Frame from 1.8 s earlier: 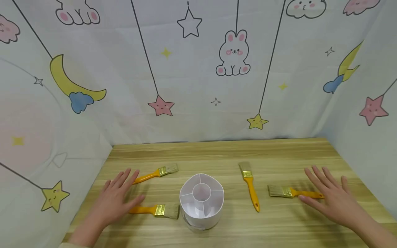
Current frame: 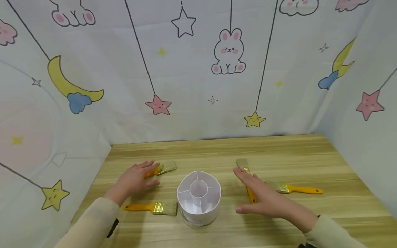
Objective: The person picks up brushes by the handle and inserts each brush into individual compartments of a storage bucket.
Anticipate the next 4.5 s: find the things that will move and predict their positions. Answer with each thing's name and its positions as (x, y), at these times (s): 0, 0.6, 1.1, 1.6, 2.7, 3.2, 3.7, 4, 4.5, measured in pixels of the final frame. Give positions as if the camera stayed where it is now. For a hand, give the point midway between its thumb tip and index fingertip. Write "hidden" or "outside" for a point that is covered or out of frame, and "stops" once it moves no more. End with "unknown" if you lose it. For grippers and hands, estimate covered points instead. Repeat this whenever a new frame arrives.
orange-handled paintbrush: (157, 171) (157, 171) (156, 171) (157, 172) (160, 166) (167, 157) (175, 153) (178, 152) (185, 156)
left hand: (157, 172) (154, 173) (151, 173) (151, 174) (155, 168) (163, 159) (172, 156) (176, 155) (184, 159)
right hand: (230, 186) (219, 191) (214, 191) (211, 191) stops

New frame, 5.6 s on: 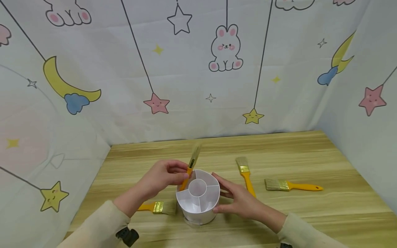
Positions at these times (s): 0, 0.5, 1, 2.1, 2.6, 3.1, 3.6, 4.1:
orange-handled paintbrush: (189, 171) (194, 174) (194, 176) (192, 179) stops
left hand: (186, 171) (190, 175) (191, 177) (176, 171) (159, 176) (150, 187) (150, 196) (151, 199)

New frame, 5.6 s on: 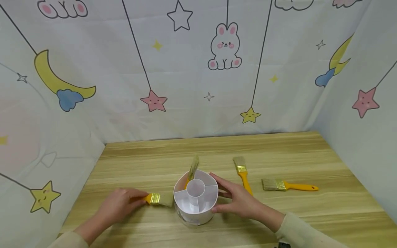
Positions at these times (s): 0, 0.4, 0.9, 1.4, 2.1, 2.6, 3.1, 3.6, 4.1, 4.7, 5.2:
orange-handled paintbrush: (148, 198) (148, 190) (149, 179) (160, 169) (175, 157) (186, 153) (194, 162) (196, 169) (198, 175) (201, 185) (197, 189)
left hand: (145, 196) (145, 190) (146, 180) (159, 171) (173, 159) (185, 155) (194, 164) (195, 171) (195, 176) (198, 181) (193, 179)

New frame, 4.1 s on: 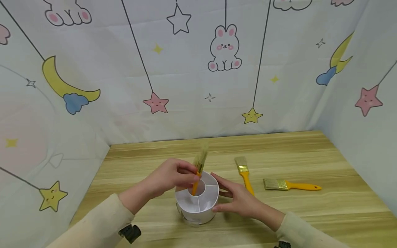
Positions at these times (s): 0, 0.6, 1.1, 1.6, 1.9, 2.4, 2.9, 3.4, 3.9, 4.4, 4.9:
orange-handled paintbrush: (198, 174) (202, 184) (198, 189) stops
left hand: (196, 176) (199, 180) (193, 178) (180, 177) (174, 179) (174, 193) (179, 196) (183, 195) stops
right hand: (208, 189) (208, 189) (208, 189) (208, 189) (208, 188) (208, 189) (208, 189) (208, 189) (209, 189) (216, 184) (230, 172)

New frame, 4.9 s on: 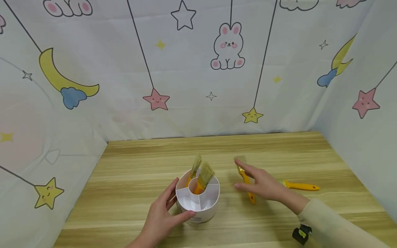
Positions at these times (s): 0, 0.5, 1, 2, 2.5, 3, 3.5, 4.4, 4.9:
orange-handled paintbrush: (246, 177) (246, 177) (245, 176) (240, 178) (240, 176) (238, 178) stops
right hand: (231, 171) (236, 173) (238, 176) (236, 179) (235, 175) (230, 179) (234, 174) (235, 177) (233, 178)

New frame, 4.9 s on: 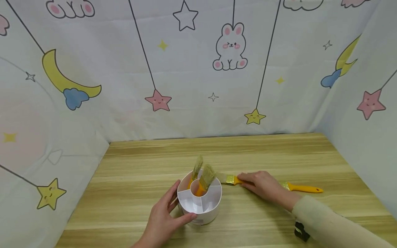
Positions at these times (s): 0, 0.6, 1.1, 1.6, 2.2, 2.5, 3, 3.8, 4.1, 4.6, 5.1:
orange-handled paintbrush: (238, 180) (239, 175) (230, 167) (219, 163) (203, 157) (203, 154) (213, 158) (215, 165) (215, 168) (213, 171) (212, 177)
right hand: (235, 179) (235, 175) (227, 166) (215, 163) (200, 157) (200, 154) (209, 158) (213, 166) stops

